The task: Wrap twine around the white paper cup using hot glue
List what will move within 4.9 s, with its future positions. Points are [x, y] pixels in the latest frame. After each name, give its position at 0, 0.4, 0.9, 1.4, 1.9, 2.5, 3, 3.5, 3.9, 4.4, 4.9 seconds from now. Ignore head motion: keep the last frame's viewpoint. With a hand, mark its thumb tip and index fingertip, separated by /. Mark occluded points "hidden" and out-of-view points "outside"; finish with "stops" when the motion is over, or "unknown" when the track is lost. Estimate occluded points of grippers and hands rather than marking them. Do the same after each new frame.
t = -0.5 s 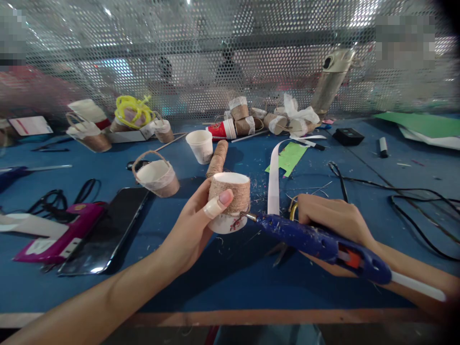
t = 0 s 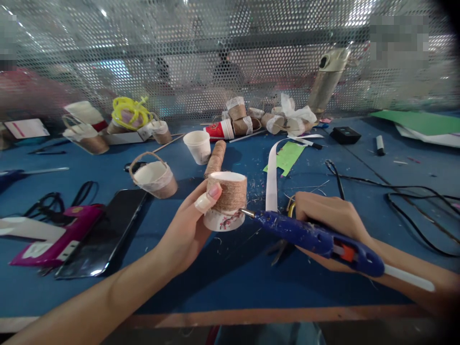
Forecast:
twine-wrapped white paper cup: [226, 201] [224, 200] [226, 202] [227, 202] [223, 201] [223, 203] [231, 207] [247, 214] [242, 210] [237, 206] [231, 204]
blue hot glue gun: [316, 241] [315, 236] [319, 240] [320, 242] [318, 237] [319, 238] [333, 205] [307, 214] [325, 217] [333, 219] [337, 207]
left hand: [220, 184]/[234, 175] [218, 178]/[224, 157] [217, 178]/[231, 170] [216, 178]/[229, 169] [211, 175]/[228, 176] [211, 176]/[224, 178] [220, 178]/[235, 185] [236, 185]/[250, 192] [231, 183]/[251, 187] [240, 188]/[242, 186] [241, 196]/[225, 183]
right hand: [296, 231]/[313, 235] [298, 230]/[313, 233] [298, 233]/[314, 238] [299, 237]/[314, 237] [299, 230]/[315, 234] [299, 231]/[315, 233] [289, 211]/[299, 209] [276, 220]/[284, 212] [282, 219]/[299, 222] [279, 234]/[297, 225] [279, 227]/[295, 220]

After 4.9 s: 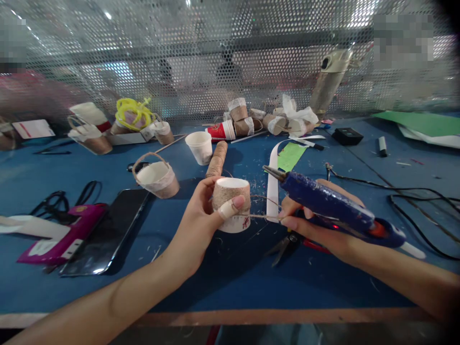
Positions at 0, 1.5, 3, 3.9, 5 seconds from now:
twine-wrapped white paper cup: [232, 204] [248, 212] [246, 208] [250, 229] [230, 201]
blue hot glue gun: [338, 208] [324, 197] [314, 200] [316, 194] [327, 236]
strand of jute twine: [263, 217] [274, 215] [268, 211] [274, 213] [252, 190]
left hand: [242, 196]/[227, 184] [241, 204]/[245, 186] [251, 208]/[248, 182] [249, 206]/[265, 204] [228, 191]/[228, 171]
right hand: [280, 228]/[296, 220] [279, 215]/[294, 214] [274, 222]/[282, 205] [285, 200]/[292, 196] [295, 233]/[316, 235]

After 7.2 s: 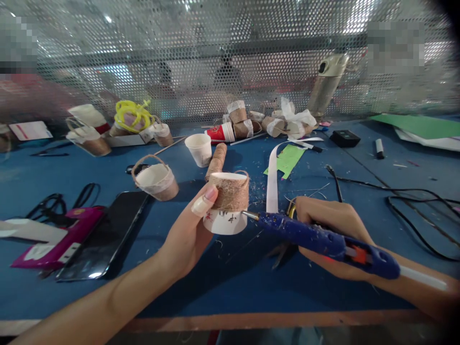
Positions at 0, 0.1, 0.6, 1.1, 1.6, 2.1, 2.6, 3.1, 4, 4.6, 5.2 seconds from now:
twine-wrapped white paper cup: [228, 203] [230, 204] [229, 204] [229, 203] [224, 203] [231, 201] [223, 202] [248, 227] [238, 213] [229, 204] [233, 208]
blue hot glue gun: [327, 243] [328, 246] [327, 246] [326, 245] [322, 238] [320, 251] [317, 239] [335, 205] [339, 224] [340, 211] [333, 203]
strand of jute twine: [247, 179] [248, 180] [248, 180] [247, 179] [243, 177] [252, 187] [243, 179] [274, 205] [266, 221] stops
left hand: [216, 185]/[225, 165] [221, 187]/[230, 166] [217, 182]/[227, 165] [218, 186]/[230, 169] [211, 180]/[223, 163] [234, 197]/[231, 179] [211, 184]/[223, 167] [247, 212]/[255, 203] [239, 194]/[250, 197] [236, 190]/[228, 185] [228, 192]/[235, 187]
right hand: [295, 237]/[318, 241] [297, 240]/[318, 242] [297, 241]/[320, 243] [297, 240]/[317, 241] [295, 232]/[315, 238] [301, 242]/[316, 242] [298, 235]/[315, 236] [288, 211]/[289, 199] [292, 232]/[303, 228] [284, 236]/[302, 229] [283, 225]/[301, 223]

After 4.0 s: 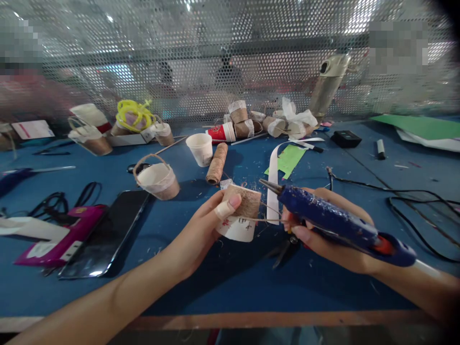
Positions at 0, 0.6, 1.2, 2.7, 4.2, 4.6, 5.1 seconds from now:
twine-wrapped white paper cup: [239, 213] [230, 204] [234, 208] [245, 215] [255, 218] [248, 218] [242, 212]
blue hot glue gun: [340, 224] [341, 211] [334, 204] [323, 200] [321, 202] [313, 207] [323, 194]
strand of jute twine: [267, 220] [267, 222] [268, 219] [274, 218] [278, 212] [270, 219] [272, 212]
left hand: [240, 194]/[251, 196] [237, 190]/[229, 185] [229, 191]/[236, 186] [233, 197]/[250, 190] [237, 204]/[257, 191] [247, 203]/[256, 196] [237, 195]/[254, 196]
right hand: [292, 232]/[304, 228] [285, 235]/[303, 229] [284, 225]/[302, 223] [280, 216]/[294, 218] [279, 215]/[293, 210] [275, 220]/[285, 216] [281, 210]/[294, 203]

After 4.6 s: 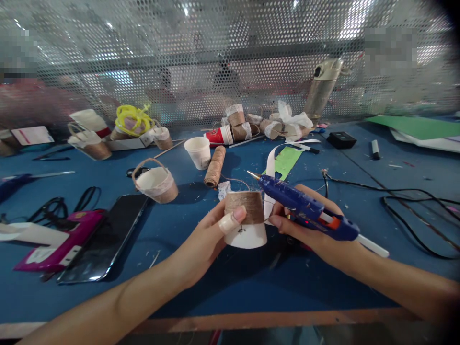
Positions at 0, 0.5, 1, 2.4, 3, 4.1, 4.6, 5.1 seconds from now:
twine-wrapped white paper cup: [245, 219] [239, 214] [250, 236] [225, 205] stops
blue hot glue gun: [308, 208] [316, 195] [326, 198] [324, 244] [322, 244] [317, 244] [316, 243] [319, 247]
strand of jute twine: [267, 220] [268, 213] [276, 224] [243, 183] [241, 180] [234, 176] [230, 176] [227, 179]
left hand: [243, 205]/[253, 198] [234, 197]/[251, 198] [252, 214]/[259, 204] [216, 201]/[216, 173] [215, 200]/[216, 173] [216, 199]/[215, 171] [220, 196]/[222, 171] [217, 194]/[226, 181]
right hand: [271, 221]/[281, 217] [277, 211]/[290, 204] [282, 208]/[295, 208] [291, 241]/[313, 243] [289, 240]/[313, 243] [292, 239]/[311, 242] stops

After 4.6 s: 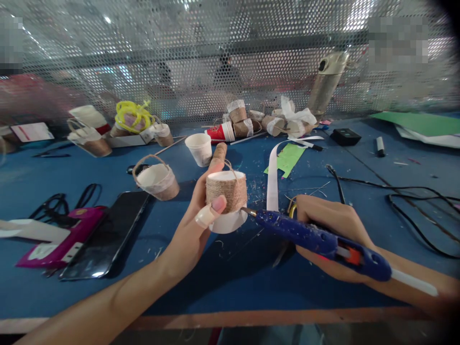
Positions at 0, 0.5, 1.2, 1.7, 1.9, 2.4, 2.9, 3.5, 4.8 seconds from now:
blue hot glue gun: [321, 241] [324, 245] [324, 243] [322, 240] [322, 242] [323, 243] [324, 244] [327, 244] [320, 256]
strand of jute twine: [233, 172] [230, 175] [229, 176] [227, 176] [226, 176] [225, 177] [224, 177] [229, 166] [232, 172]
left hand: [223, 192]/[224, 168] [219, 191]/[229, 177] [219, 191]/[227, 173] [212, 188]/[228, 176] [214, 189]/[230, 180] [214, 187]/[228, 173] [216, 186]/[227, 169] [208, 181]/[230, 179] [237, 197]/[233, 179]
right hand: [297, 237]/[317, 240] [297, 240]/[316, 241] [295, 237]/[318, 241] [296, 234]/[317, 239] [296, 236]/[317, 239] [297, 238]/[317, 241] [297, 241]/[318, 242] [298, 238]/[320, 242] [295, 227]/[313, 243]

